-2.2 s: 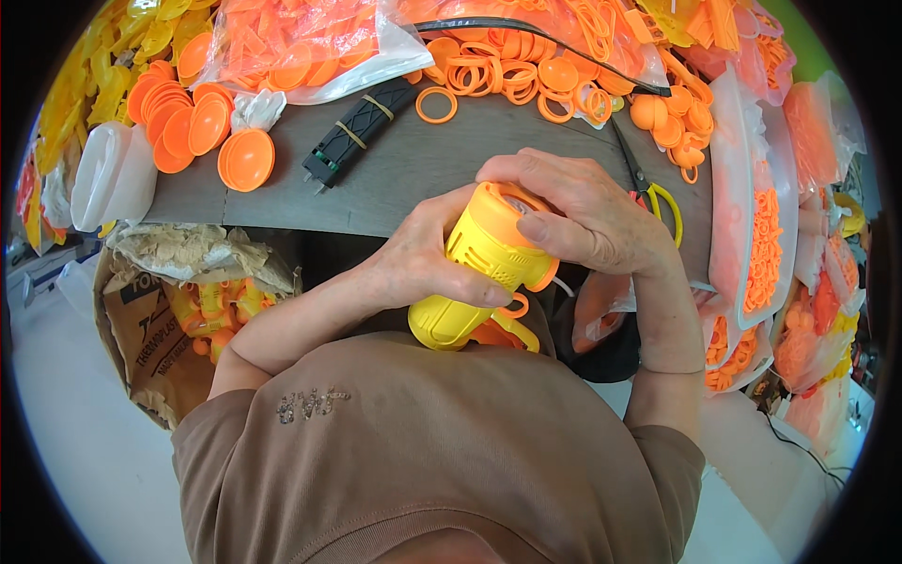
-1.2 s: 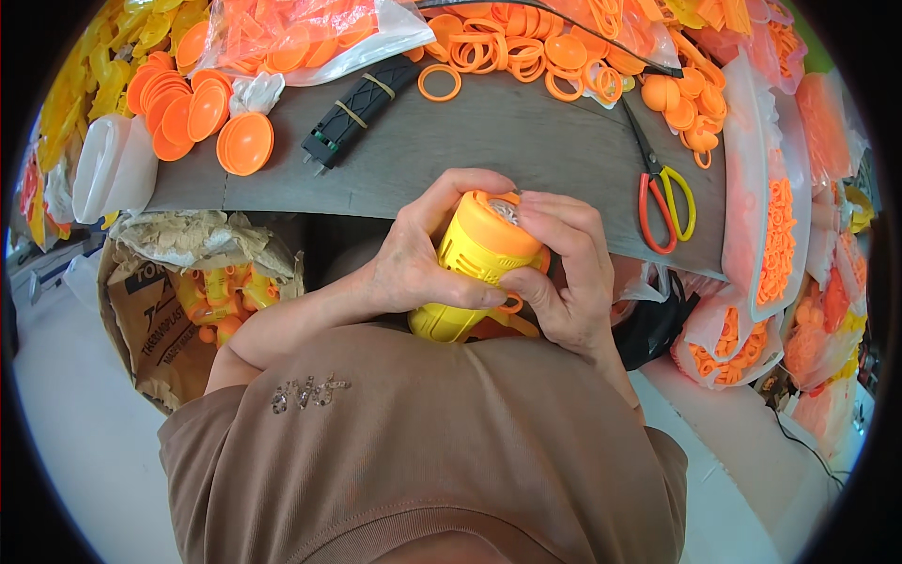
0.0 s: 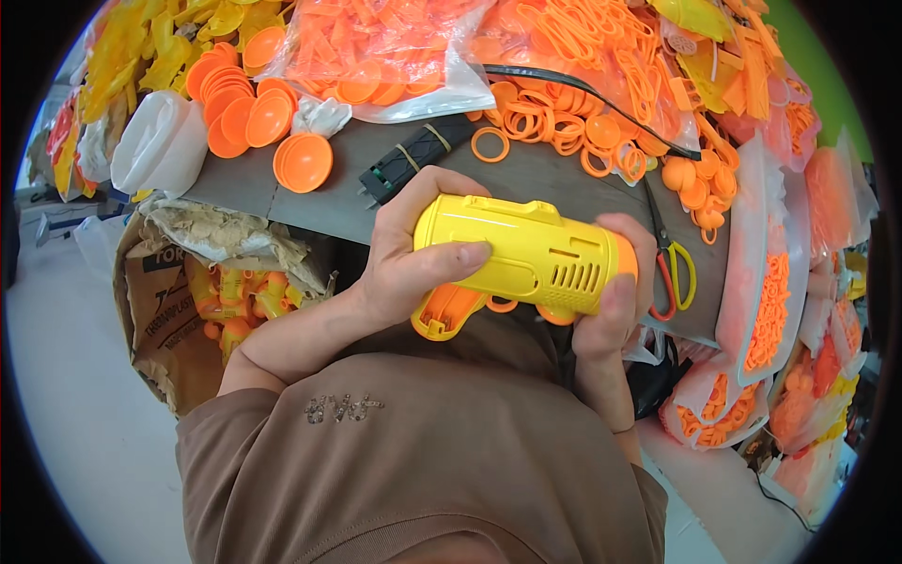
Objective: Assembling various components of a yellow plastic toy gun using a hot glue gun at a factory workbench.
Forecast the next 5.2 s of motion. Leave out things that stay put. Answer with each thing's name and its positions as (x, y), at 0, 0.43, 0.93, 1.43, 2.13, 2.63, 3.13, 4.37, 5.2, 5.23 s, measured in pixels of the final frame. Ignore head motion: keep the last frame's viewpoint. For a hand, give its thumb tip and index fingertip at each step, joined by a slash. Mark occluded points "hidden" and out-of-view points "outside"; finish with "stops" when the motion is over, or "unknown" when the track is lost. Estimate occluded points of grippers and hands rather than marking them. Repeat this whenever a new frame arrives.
yellow toy bubble gun: (516, 257) (520, 247) (512, 252) (508, 251) (538, 267) (522, 258) (514, 257) (549, 237) (523, 272) (522, 277)
orange plastic strip: hidden hidden hidden hidden (514, 189) (538, 211) (520, 214) (555, 195) (529, 232) (529, 239)
orange dome cap: (304, 162) (304, 162) (304, 162) (304, 162) (304, 162) (304, 162) (304, 162) (302, 155) (439, 258) (439, 266)
left hand: (480, 248)/(481, 201) (389, 118)/(386, 115) (302, 72)/(319, 55) (313, 82)/(318, 80) (499, 194)/(502, 174) (530, 216)/(516, 203) (516, 217)/(516, 199) (335, 174)/(317, 165) (425, 187)/(462, 192) (426, 197)/(466, 199)
right hand: (625, 276)/(602, 214) (624, 239)/(587, 204) (611, 245)/(581, 205) (604, 246)/(579, 205) (634, 266)/(604, 221) (610, 248)/(586, 209) (592, 253)/(576, 214) (647, 239)/(619, 208) (629, 285)/(607, 233) (629, 292)/(607, 239)

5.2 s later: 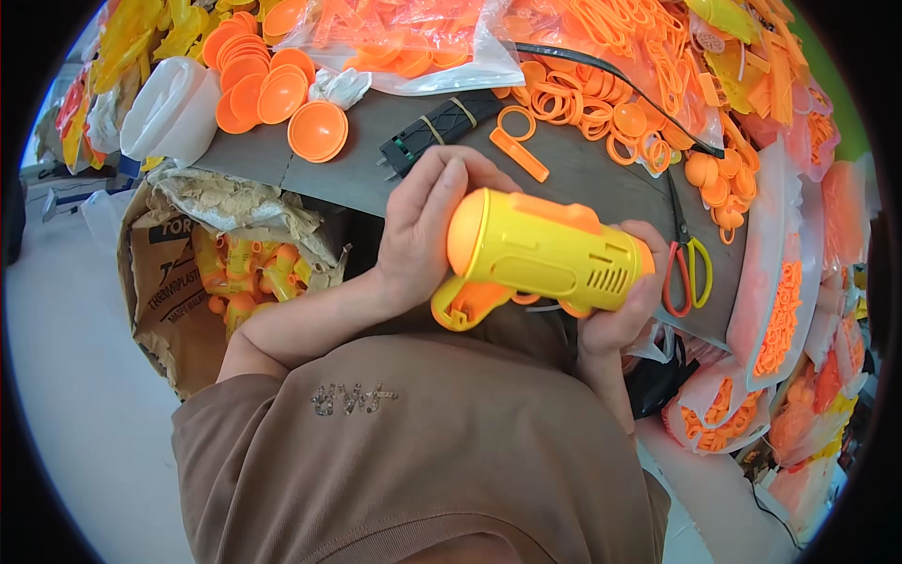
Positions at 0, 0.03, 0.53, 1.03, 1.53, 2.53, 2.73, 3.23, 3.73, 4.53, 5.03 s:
yellow toy bubble gun: (547, 254) (546, 259) (516, 360) (545, 290) (586, 216) (557, 189) (554, 190) (568, 207) stops
orange plastic strip: (555, 213) (554, 221) (525, 360) (549, 270) (584, 174) (575, 158) (574, 158) (571, 167) stops
orange dome cap: (464, 233) (463, 241) (436, 346) (464, 256) (518, 195) (504, 184) (504, 183) (496, 183) (497, 178) (498, 178) (514, 177)
yellow BUBBLE label: hidden hidden hidden hidden hidden hidden hidden hidden hidden (657, 178) (701, 188)
left hand: (452, 160)/(489, 167) (452, 170)/(492, 175) (531, 238)/(560, 316) (527, 162)/(563, 226) (539, 234)/(553, 165) (539, 228)/(542, 158) (539, 216)/(545, 157) (524, 202)/(533, 160) (525, 200)/(529, 152) (525, 200)/(528, 152) (569, 185)/(584, 116)
right hand: (652, 275)/(630, 222) (651, 282)/(630, 228) (567, 415)/(606, 348) (626, 328)/(625, 295) (675, 127)/(681, 130) (591, 199)/(586, 189) (589, 200)/(582, 190) (661, 187)/(666, 167) (680, 206)/(691, 205) (672, 194)/(680, 192) (700, 205)/(715, 184)

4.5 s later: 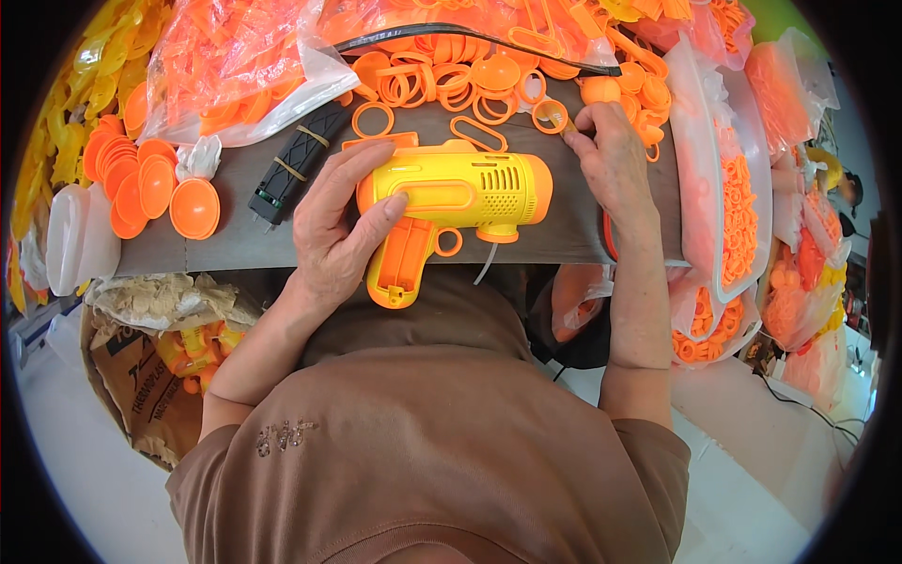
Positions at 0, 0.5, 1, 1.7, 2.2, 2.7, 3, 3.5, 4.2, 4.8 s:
yellow BUBBLE label: (554, 120) (599, 118) (477, 149) (444, 247) (516, 189) (454, 195) (446, 196) (448, 198) (448, 197) (443, 188)
yellow BUBBLE label: hidden (589, 128) (450, 193) (417, 296) (390, 285) (394, 287) (396, 283) (399, 278) (403, 270) (397, 258)
left hand: (400, 203)/(389, 152) (422, 182)/(409, 102) (464, 155)/(456, 148) (423, 247)/(427, 254) (380, 274)/(381, 255) (386, 274)/(376, 259) (390, 273)/(379, 258) (376, 270)/(377, 258) (377, 275)/(377, 261) (372, 268)/(379, 255)
right hand: (575, 131)/(584, 125) (602, 137)/(614, 109) (498, 172)/(506, 123) (463, 269)/(467, 264) (533, 204)/(542, 178) (478, 207)/(482, 173) (467, 208)/(466, 174) (465, 211)/(465, 175) (465, 228)/(472, 177) (455, 226)/(477, 173)

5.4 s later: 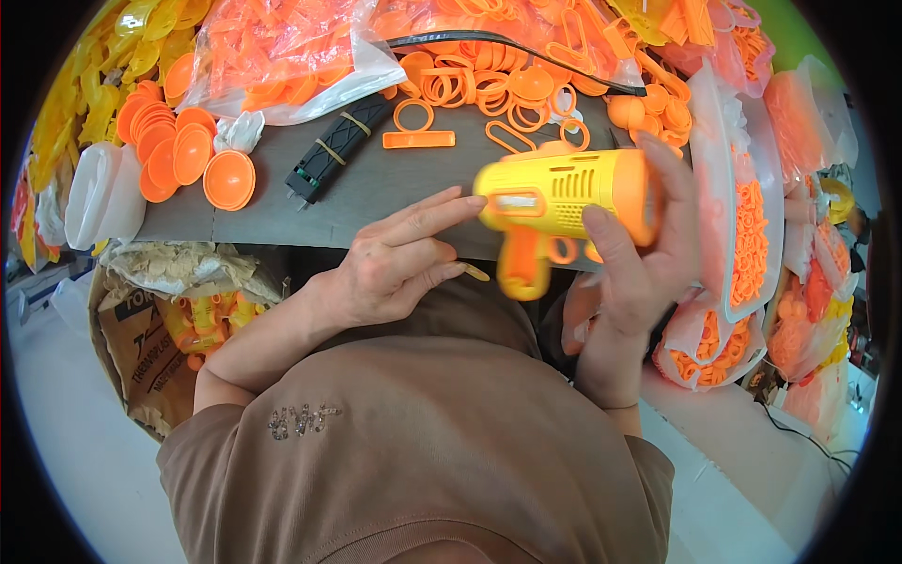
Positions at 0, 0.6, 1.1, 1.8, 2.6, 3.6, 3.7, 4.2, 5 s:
yellow toy bubble gun: (561, 197) (489, 166) (506, 165) (511, 163) (537, 147) (506, 170) stops
orange plastic strip: (483, 136) (489, 127) (512, 126) (514, 125) hidden (512, 129) (512, 128) stops
yellow BUBBLE label: (475, 272) (427, 255) hidden hidden (535, 152) (544, 177) (540, 176) (537, 173) (531, 177)
orange oval frame: hidden hidden (578, 70) (523, 172) hidden (538, 177) stops
left hand: (449, 265)/(434, 257) (413, 249)/(401, 236) (466, 239)/(457, 222) (483, 238)/(475, 216) (531, 119)/(532, 134) (463, 221)/(506, 183) (464, 220)/(508, 182) (467, 216)/(517, 179) (471, 218)/(511, 184)
right hand: (587, 203)/(629, 141) (514, 137)/(503, 108) (592, 75)/(592, 64) (555, 171)/(537, 155) (526, 195)/(573, 143) (569, 191)/(578, 155) (562, 193)/(570, 155) (552, 188)/(564, 151) (555, 166)/(552, 143)

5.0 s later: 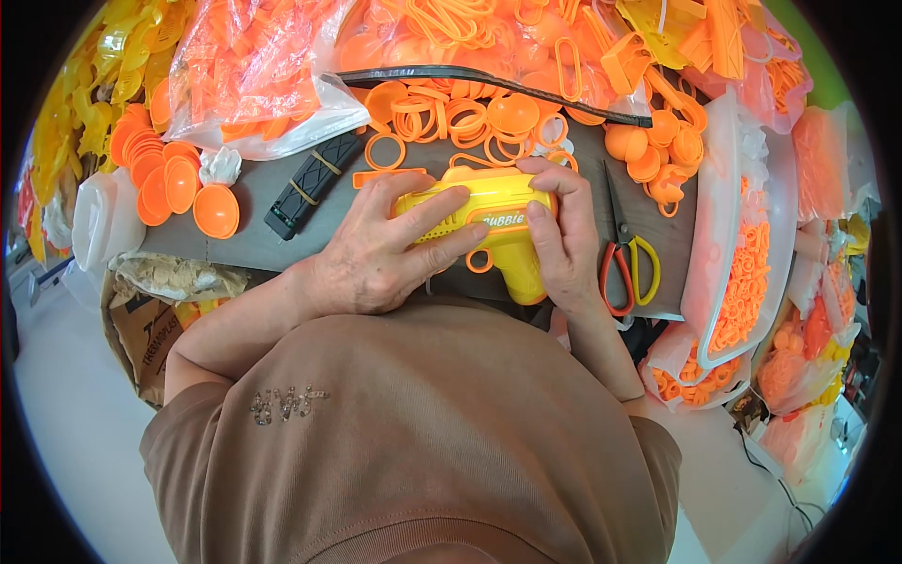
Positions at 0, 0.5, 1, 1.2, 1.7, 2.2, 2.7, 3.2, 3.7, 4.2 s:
yellow toy bubble gun: (482, 210) (489, 218) (404, 248) (277, 264) (217, 342) hidden hidden hidden hidden hidden
orange plastic strip: (479, 172) (501, 174) (372, 233) (226, 269) hidden hidden hidden hidden hidden hidden
orange dome cap: (554, 206) (570, 204) (451, 263) (292, 248) hidden hidden hidden hidden hidden hidden
yellow BUBBLE label: (503, 220) (510, 237) hidden hidden hidden hidden hidden hidden hidden hidden
orange oval frame: (503, 221) (510, 239) (331, 292) (274, 311) hidden hidden hidden hidden hidden hidden
yellow gun shell half: hidden hidden hidden hidden hidden hidden hidden hidden (464, 264) (432, 210)
left hand: (439, 257)/(478, 231) (455, 254)/(472, 173) (396, 308)/(398, 206) (282, 333)/(259, 231) (194, 303)/(183, 281) (316, 54)/(317, 14) outside (133, 3)/outside (428, 216)/(456, 179) (398, 170)/(413, 130)
right hand: (533, 208)/(532, 182) (543, 227)/(555, 155) (403, 309)/(372, 235) (345, 334)/(288, 240) (390, 253)/(365, 193) (635, 5)/outside (516, 73)/(518, 31) (523, 125)/(540, 49) (520, 262)/(508, 235) (468, 241)/(460, 201)

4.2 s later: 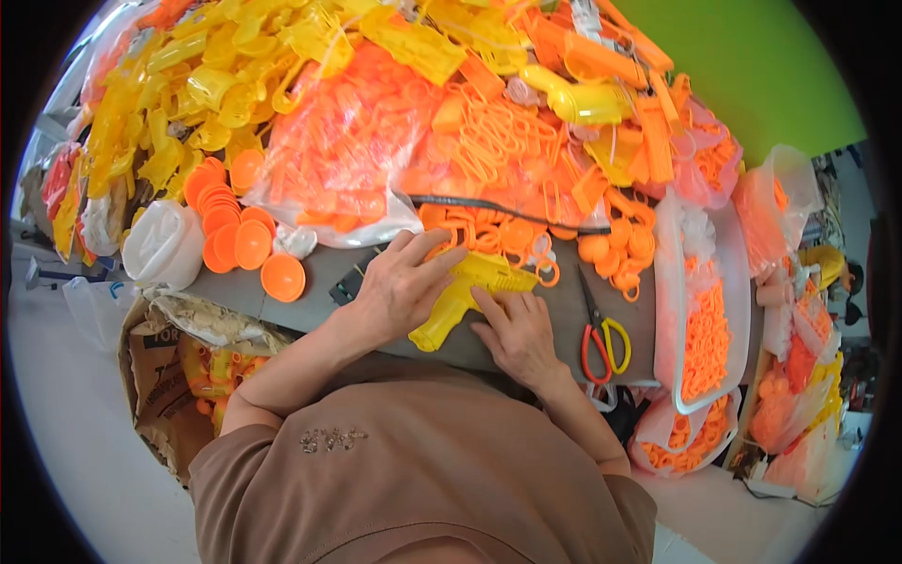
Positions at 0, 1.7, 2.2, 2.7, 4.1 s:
white motor unit with wires and tube: (586, 17) (521, 46) (480, 13) (507, 0) (571, 3)
orange battery holder: hidden (505, 161) (506, 148) (516, 138) (499, 101)
left hand: (439, 268)/(455, 240) (569, 35)/(545, 9) (500, 19)/(515, 21) (516, 20)/outside (555, 16)/outside
right hand: (481, 328)/(478, 295) (573, 60)/(562, 15) (582, 56)/(578, 25) (610, 36)/(564, 36) outside

